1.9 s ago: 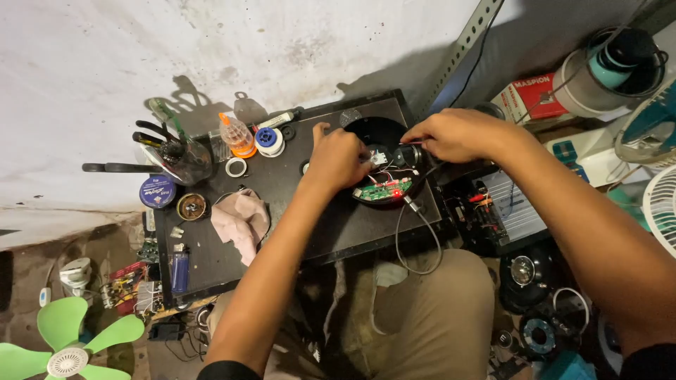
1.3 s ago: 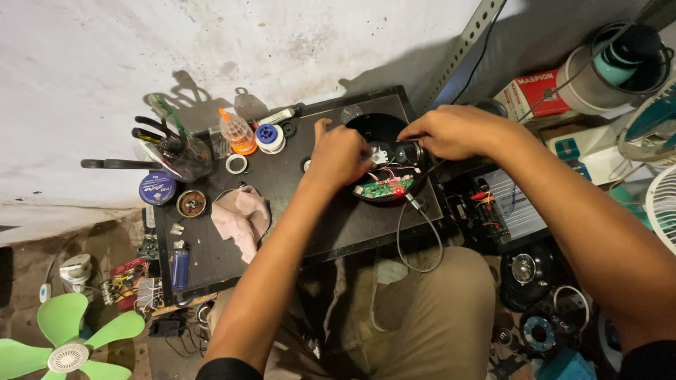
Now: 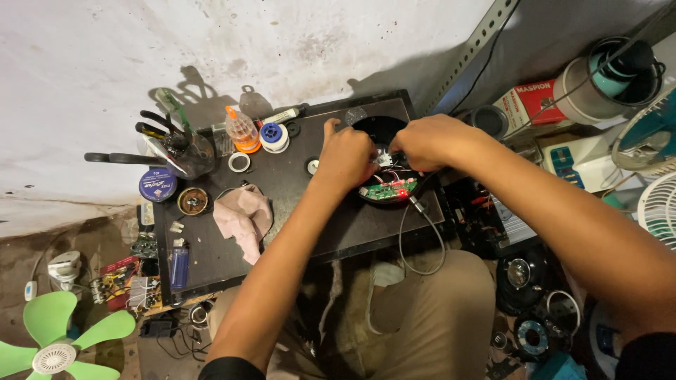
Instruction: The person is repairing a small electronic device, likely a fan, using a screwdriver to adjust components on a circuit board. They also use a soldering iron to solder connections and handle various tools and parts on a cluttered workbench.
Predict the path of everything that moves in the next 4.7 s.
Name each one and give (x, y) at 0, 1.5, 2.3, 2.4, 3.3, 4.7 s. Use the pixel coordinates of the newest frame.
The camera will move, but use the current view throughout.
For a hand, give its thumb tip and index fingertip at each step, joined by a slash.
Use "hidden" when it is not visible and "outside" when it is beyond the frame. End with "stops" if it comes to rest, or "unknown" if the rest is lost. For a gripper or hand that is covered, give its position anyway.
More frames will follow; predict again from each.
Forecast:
right hand: (414, 161)/(405, 157) (408, 157)/(406, 158) (408, 153)/(407, 152) (407, 152)/(407, 153) (402, 145)/(404, 146) (394, 156)/(401, 144)

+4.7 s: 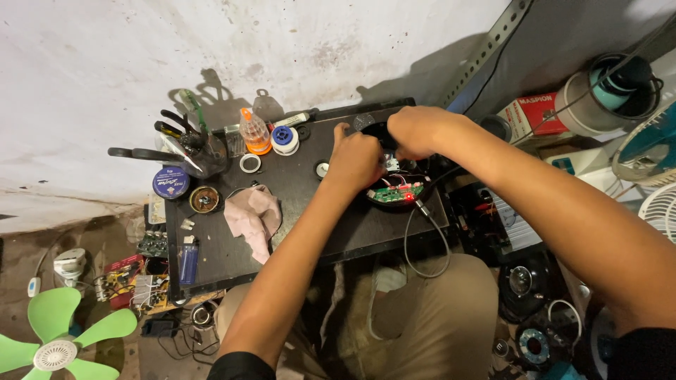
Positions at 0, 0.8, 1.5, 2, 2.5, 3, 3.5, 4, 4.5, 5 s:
red-handled screwdriver: hidden hidden (409, 162) (409, 161) (409, 162) (406, 155) (405, 147) (434, 139) (425, 158) (422, 166)
left hand: (378, 166)/(374, 162) (378, 166)/(374, 163) (364, 165)/(378, 155) (370, 161)/(381, 150) (363, 161)/(379, 147) (312, 151)/(321, 137) (314, 168)/(316, 161) (320, 164)/(320, 166) (327, 176)/(326, 166) (333, 187)/(333, 170)
right hand: (401, 160)/(408, 149) (407, 166)/(413, 150) (408, 163)/(412, 150) (408, 163)/(411, 151) (409, 163)/(410, 149) (408, 163)/(413, 152) (411, 147)/(413, 142) (434, 150)/(434, 138) (429, 167)/(429, 156) (426, 172)/(428, 165)

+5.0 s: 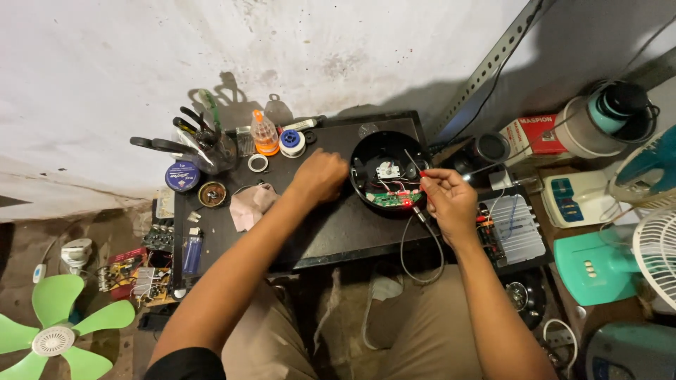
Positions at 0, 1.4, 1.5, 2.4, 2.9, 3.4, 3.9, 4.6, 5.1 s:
red-handled screwdriver: (421, 174) (413, 183) (415, 182) (388, 176) (383, 172) (399, 174) (372, 174) (366, 178) (364, 176)
tiny screw: hidden hidden hidden (356, 165) (354, 159) (353, 153) (351, 147) (350, 156) (357, 157)
left hand: (335, 191)/(337, 175) (333, 204)/(332, 197) (335, 196)/(329, 192) (354, 170)/(361, 166) (359, 170)/(363, 165) (378, 183)/(379, 180) (343, 150)/(350, 148) (346, 150)/(351, 148) (354, 157)/(360, 158)
right hand: (425, 180)/(427, 174) (414, 191)/(413, 176) (418, 191)/(418, 175) (372, 176)/(371, 168) (368, 170)/(365, 164) (376, 182)/(376, 173) (374, 181)/(368, 162) (367, 185)/(360, 165) (369, 182)/(357, 158)

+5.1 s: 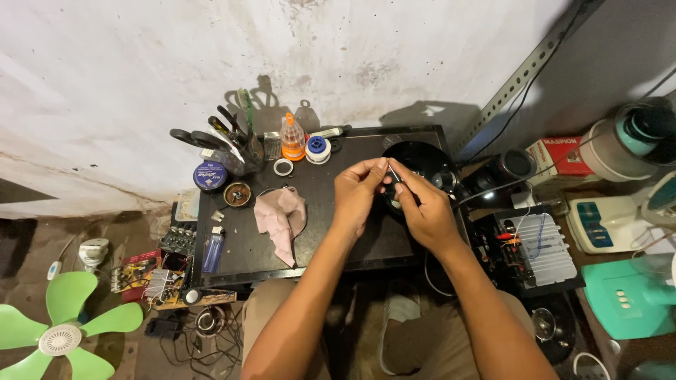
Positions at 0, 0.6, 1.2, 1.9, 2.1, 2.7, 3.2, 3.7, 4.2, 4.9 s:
red-handled screwdriver: (397, 177) (399, 177) (422, 169) (441, 189) hidden hidden hidden hidden hidden hidden
left hand: (385, 161)/(390, 163) (388, 160)/(390, 162) (344, 143)/(354, 142) (391, 186)/(388, 167) (386, 189)/(387, 171) (395, 199)/(386, 165) (396, 201)/(385, 163) (395, 201)/(384, 163) (392, 193)/(388, 172) (390, 195)/(397, 181)
right hand: (402, 184)/(391, 158) (402, 184)/(390, 159) (429, 179)/(419, 155) (432, 180)/(416, 169) (420, 175)/(404, 174) (411, 172)/(405, 179) (415, 173)/(410, 180) (424, 176)/(417, 172) (415, 168)/(417, 173) (418, 169)/(420, 169)

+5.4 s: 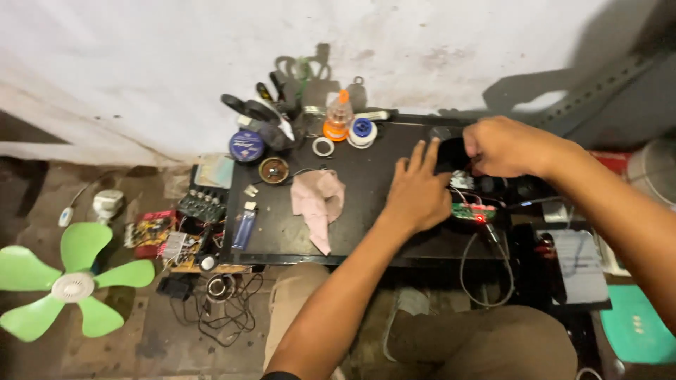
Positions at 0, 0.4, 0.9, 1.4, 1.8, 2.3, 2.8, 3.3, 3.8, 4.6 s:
right hand: (480, 170)/(475, 157) (482, 171)/(481, 164) (470, 162)/(473, 161) (473, 168)/(472, 159) (467, 163)/(474, 160) (476, 174)/(477, 171) (466, 159)/(479, 169) (474, 169)/(487, 175) (476, 167)/(481, 170) (475, 171)/(480, 172)

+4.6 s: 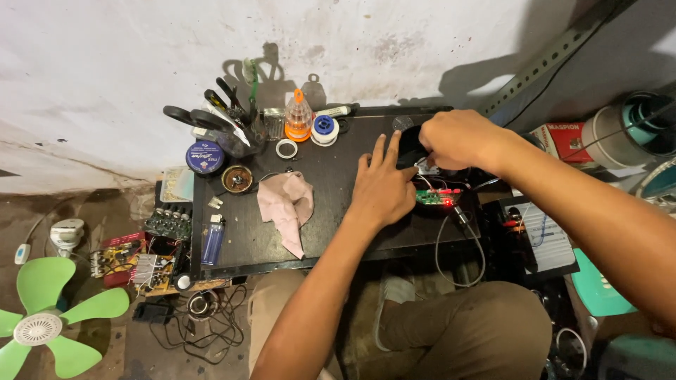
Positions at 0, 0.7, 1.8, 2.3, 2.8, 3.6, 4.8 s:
red-handled screwdriver: hidden hidden (439, 142) (377, 173) (361, 189) (338, 212) (338, 212)
clear bit-set cover with orange tip: (298, 108) (298, 108) (298, 108) (298, 108) (298, 108) (295, 108) (354, 148)
left hand: (405, 186)/(415, 173) (405, 185)/(416, 173) (410, 175)/(414, 159) (365, 126)/(367, 124) (319, 118)/(328, 107) (307, 131)/(273, 113) (301, 112)/(294, 104)
right hand: (437, 157)/(442, 158) (433, 156)/(441, 160) (438, 147)/(438, 145) (378, 173)/(378, 181) (338, 199)/(344, 201) (302, 105)/(306, 87) (367, 134)/(371, 134)

